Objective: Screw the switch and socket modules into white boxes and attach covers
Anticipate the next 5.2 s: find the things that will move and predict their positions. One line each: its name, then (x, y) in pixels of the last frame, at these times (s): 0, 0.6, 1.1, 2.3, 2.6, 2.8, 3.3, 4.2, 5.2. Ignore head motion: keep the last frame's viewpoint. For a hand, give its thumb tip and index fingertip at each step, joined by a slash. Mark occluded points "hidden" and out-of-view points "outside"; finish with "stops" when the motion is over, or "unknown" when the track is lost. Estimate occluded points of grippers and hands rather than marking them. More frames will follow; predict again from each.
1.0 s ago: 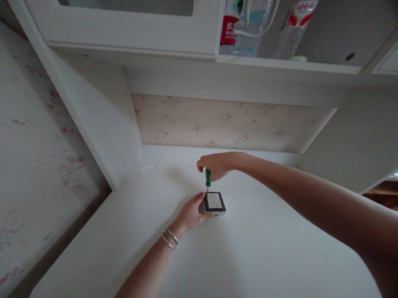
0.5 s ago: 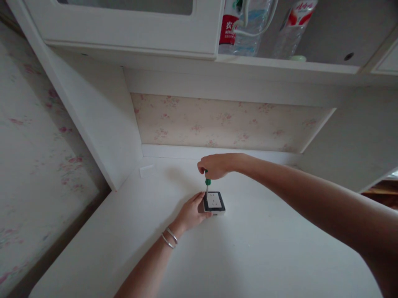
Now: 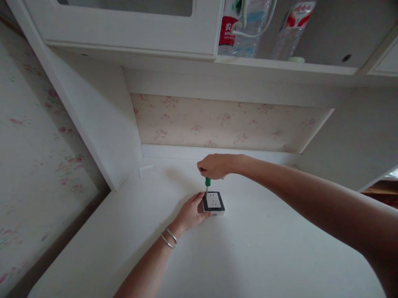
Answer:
green-handled screwdriver: (208, 181) (208, 182) (206, 182) (214, 177) (232, 181) (235, 182) (235, 181) (231, 184) (236, 185)
left hand: (211, 214)/(207, 193) (211, 214)/(206, 193) (211, 214)/(206, 193) (211, 214)/(207, 192) (210, 214)/(206, 192) (210, 213)/(206, 192) (211, 213)/(206, 192) (210, 213)/(205, 192) (209, 198)/(208, 201)
right hand: (204, 177)/(204, 174) (208, 180)/(202, 175) (203, 178)/(202, 175) (214, 169)/(212, 168) (234, 172)/(232, 174) (237, 173)/(236, 175) (237, 173)/(236, 174) (230, 175)/(230, 175) (237, 177)/(235, 177)

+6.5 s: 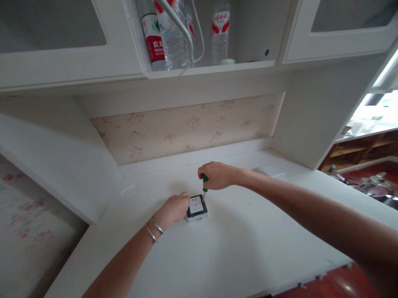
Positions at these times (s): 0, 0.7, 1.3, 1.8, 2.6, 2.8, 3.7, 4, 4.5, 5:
green-handled screwdriver: (205, 187) (200, 188) (200, 188) (200, 188) (199, 190) (198, 189) (198, 186) (197, 186) (198, 185) (193, 186)
left hand: (186, 205)/(188, 208) (193, 219)/(185, 197) (191, 219)/(185, 198) (192, 220)/(186, 200) (192, 220)/(188, 200) (192, 220)/(188, 200) (191, 221)/(187, 200) stops
right hand: (207, 184)/(202, 181) (200, 182)/(198, 180) (199, 180)/(197, 178) (199, 181)/(198, 179) (192, 180)/(197, 176) unknown

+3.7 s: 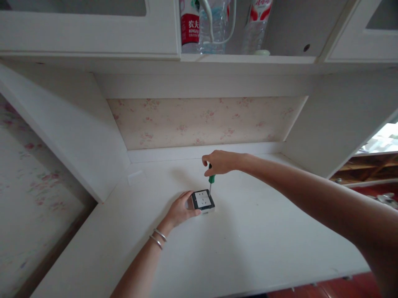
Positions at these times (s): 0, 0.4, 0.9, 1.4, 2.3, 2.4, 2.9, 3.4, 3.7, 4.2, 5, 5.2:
right hand: (207, 175)/(207, 166) (206, 171)/(208, 167) (204, 169)/(210, 166) (201, 172)/(207, 167) (203, 173)/(203, 170) (205, 177)/(203, 173) (206, 172)/(207, 169) (206, 174)/(205, 169) (205, 171)/(206, 170) (205, 171)/(207, 169) stops

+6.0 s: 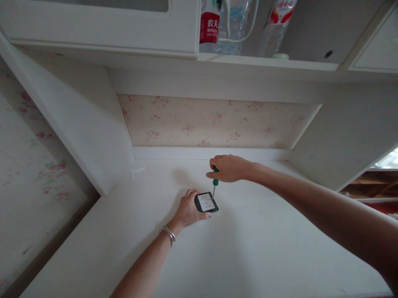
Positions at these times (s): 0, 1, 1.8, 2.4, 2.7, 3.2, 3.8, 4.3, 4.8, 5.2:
green-handled screwdriver: (215, 181) (215, 182) (216, 182) (215, 182) (216, 182) (214, 182) (209, 180) (211, 180) (213, 168) (234, 175)
right hand: (212, 174)/(214, 171) (215, 176)/(207, 172) (214, 174)/(212, 170) (218, 179)/(208, 175) (211, 174)/(210, 170) (211, 179)/(208, 171) (208, 179)/(203, 173) (212, 176)/(203, 171) (217, 165)/(216, 161) (241, 175)/(242, 172)

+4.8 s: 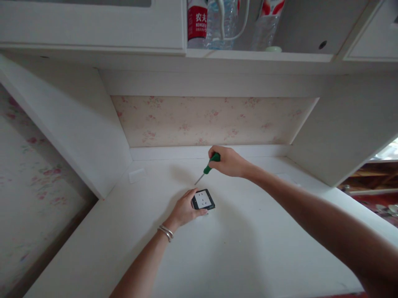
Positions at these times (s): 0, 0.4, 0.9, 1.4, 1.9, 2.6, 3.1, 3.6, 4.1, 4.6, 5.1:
green-handled screwdriver: (208, 167) (230, 173) (222, 189) (211, 196) (212, 200) (207, 189) (206, 195) (206, 194) (201, 193) (187, 190) (185, 193)
black-framed white socket module: (203, 199) (203, 199) (201, 201) (199, 205) (198, 207) stops
white mounting box: (206, 210) (204, 212) (202, 214) (199, 218) stops
left hand: (206, 213)/(200, 190) (207, 214)/(204, 190) (200, 195)/(200, 196) (198, 189)/(195, 196) (199, 232)/(191, 197) (197, 225)/(191, 201) stops
right hand: (212, 164)/(211, 160) (237, 173)/(239, 169) (221, 193)/(222, 196) (209, 201)/(212, 203) (211, 205)/(213, 207) (211, 185)/(214, 184) (210, 189)/(212, 189) (209, 188)/(211, 188) (204, 194)/(201, 188) (179, 186)/(183, 177) (185, 188)/(180, 186)

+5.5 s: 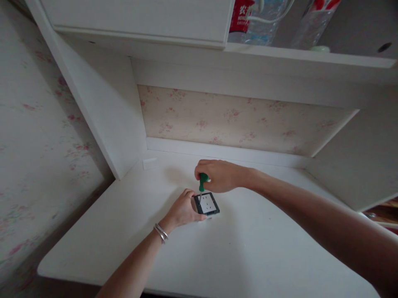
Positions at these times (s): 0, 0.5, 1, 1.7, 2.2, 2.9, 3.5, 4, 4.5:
green-handled screwdriver: (202, 186) (203, 187) (202, 184) (202, 185) (200, 186) (201, 184) (207, 169) (236, 189) (233, 193)
black-framed white socket module: (206, 204) (206, 203) (206, 201) (206, 201) (206, 202) (207, 201) (204, 195) stops
left hand: (205, 220)/(199, 196) (204, 218)/(198, 195) (205, 217)/(198, 195) (203, 215)/(199, 190) (204, 215)/(199, 191) (205, 214)/(199, 193) (203, 209)/(196, 191) stops
right hand: (205, 184)/(199, 180) (203, 179)/(199, 179) (201, 184)/(201, 181) (202, 182)/(201, 176) (202, 182)/(195, 176) (203, 183)/(195, 175) (212, 159)/(210, 158) (240, 195)/(242, 195) (236, 199)/(235, 197)

